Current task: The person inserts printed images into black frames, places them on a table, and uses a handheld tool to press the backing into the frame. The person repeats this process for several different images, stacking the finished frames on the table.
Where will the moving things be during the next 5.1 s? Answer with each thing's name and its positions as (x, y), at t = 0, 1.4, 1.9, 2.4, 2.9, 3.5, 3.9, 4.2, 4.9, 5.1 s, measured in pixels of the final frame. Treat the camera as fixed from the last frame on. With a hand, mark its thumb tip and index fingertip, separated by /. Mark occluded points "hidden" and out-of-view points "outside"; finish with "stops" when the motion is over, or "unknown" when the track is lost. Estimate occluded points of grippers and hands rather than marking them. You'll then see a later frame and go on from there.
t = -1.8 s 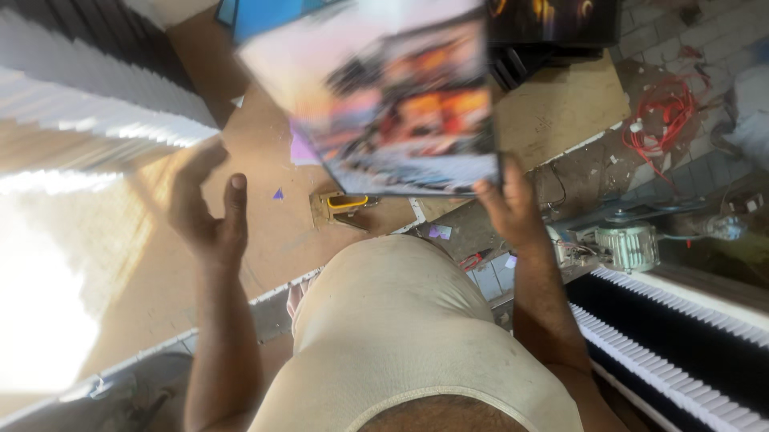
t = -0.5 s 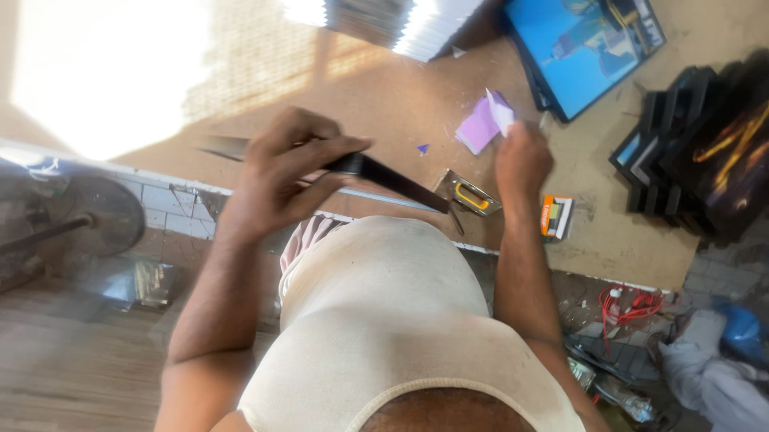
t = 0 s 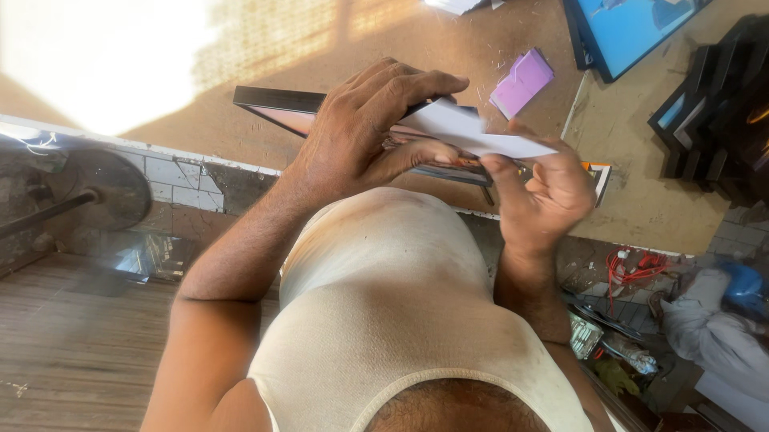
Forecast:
black picture frame with sunset print: (361, 130) (372, 140) (310, 89) (318, 100) (315, 98) (308, 78) (305, 76) (292, 136) (287, 109) (289, 106)
metal staple gun with yellow handle: (523, 152) (523, 152) (498, 147) (431, 152) (411, 145) (448, 138) (429, 145) stops
purple and white paper corner protector: (475, 132) (474, 153) (407, 131) (402, 132) (397, 131) (394, 122) (421, 82) (395, 86) (385, 126) (384, 130)
purple and white paper corner protector: hidden hidden hidden hidden hidden (533, 60) (533, 60) (531, 62) (417, 91) (389, 99)
left hand: (450, 168)/(452, 84) (440, 188)/(452, 151) (401, 158)/(391, 148) (407, 158)/(391, 151) (405, 156)/(391, 149) (288, 174)/(288, 168) (284, 173)/(275, 162) (316, 151)/(305, 121) (390, 136)/(370, 57) (385, 125)/(371, 70)
right hand: (492, 151)/(520, 138) (468, 143)/(459, 153) (485, 179)/(506, 153) (428, 166)/(445, 168) (408, 163)/(432, 169) (455, 143)/(481, 146) (521, 88)/(531, 79) (528, 84)/(534, 74) (462, 125)/(482, 101) (439, 124)/(459, 106)

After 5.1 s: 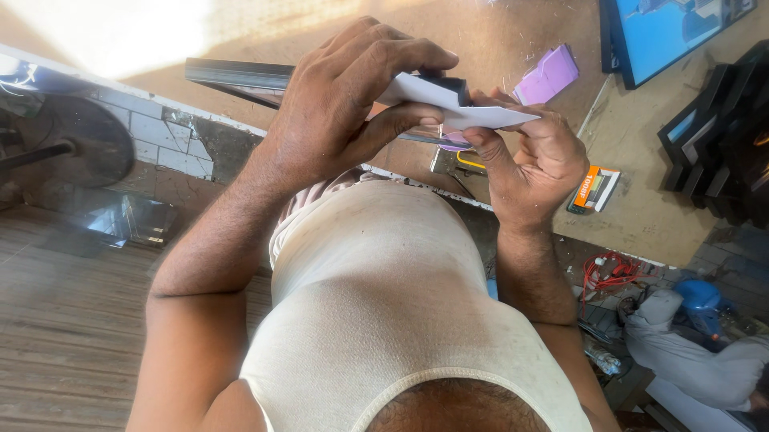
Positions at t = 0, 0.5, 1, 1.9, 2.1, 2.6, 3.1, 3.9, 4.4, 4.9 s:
black picture frame with sunset print: (327, 94) (333, 98) (335, 120) (325, 81) (318, 81) (322, 84) (324, 85) (326, 67) (329, 55) (351, 94)
metal staple gun with yellow handle: (463, 162) (463, 162) (466, 159) (470, 156) (468, 157) (443, 156) (421, 148) (467, 140) (480, 147) (480, 147)
purple and white paper corner protector: (457, 106) (441, 92) (451, 141) (424, 129) (413, 127) (411, 134) (410, 131) (414, 125) (464, 85) (481, 114)
purple and white paper corner protector: hidden hidden hidden (545, 74) (545, 74) (545, 74) (545, 74) (545, 74) (553, 53) (571, 35)
left hand: (427, 127)/(424, 66) (421, 130)/(408, 102) (422, 165)/(410, 134) (417, 155)/(408, 141) (413, 145)/(403, 136) (411, 156)/(401, 144) (411, 155)/(403, 144) (342, 161)/(339, 147) (304, 155)/(292, 144) (407, 126)/(410, 69)
right hand: (473, 129)/(498, 114) (466, 134)/(490, 118) (462, 129)/(451, 129) (444, 182)/(463, 159) (446, 186)/(464, 155) (434, 164)/(448, 164) (415, 166)/(439, 172) (439, 164)/(472, 163) (525, 91)/(540, 81) (607, 73)/(602, 69)

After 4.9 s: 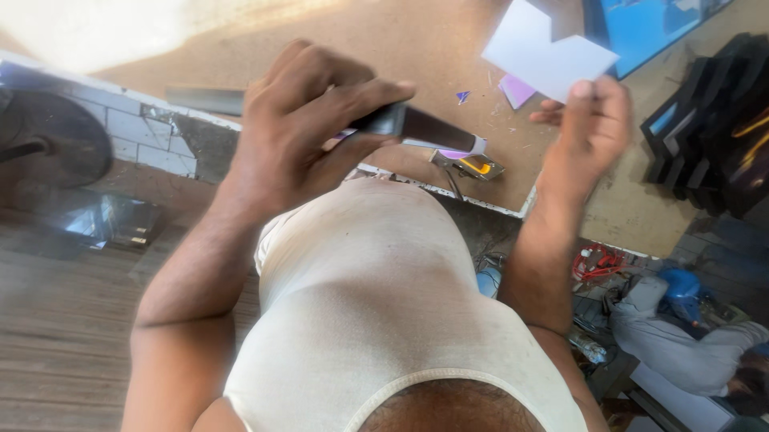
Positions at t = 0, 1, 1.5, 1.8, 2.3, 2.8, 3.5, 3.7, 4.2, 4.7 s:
black picture frame with sunset print: (336, 118) (313, 125) (319, 140) (326, 141) (341, 114) (304, 90) (306, 91) (309, 91) (315, 67) (325, 95)
metal staple gun with yellow handle: (469, 167) (469, 167) (469, 167) (469, 167) (469, 167) (448, 160) (410, 155) (410, 158) (463, 149) (455, 158)
purple and white paper corner protector: hidden hidden hidden hidden hidden hidden hidden (222, 46) (216, 3) (195, 37)
purple and white paper corner protector: (466, 148) (434, 157) (444, 148) (448, 144) (455, 138) hidden hidden hidden hidden (362, 20)
purple and white paper corner protector: (548, 54) (421, 132) (440, 167) (441, 189) (417, 101) (393, 135) (395, 136) (396, 137) (399, 126) (475, 97)
left hand: (393, 148)/(394, 93) (404, 144)/(404, 138) (412, 190)/(421, 160) (423, 216)/(441, 165) (383, 128)/(386, 82) (393, 155)/(385, 148) (397, 159)/(385, 152) (396, 159)/(386, 152) (293, 168)/(277, 158) (308, 169)/(295, 150)
right hand: (582, 89)/(578, 84) (453, 157)/(482, 142) (437, 187)/(457, 158) (449, 162)/(434, 179) (467, 113)/(467, 129) (440, 193)/(455, 173) (407, 168)/(426, 173) (403, 164)/(421, 171) (451, 149)/(474, 147) (521, 91)/(526, 85)

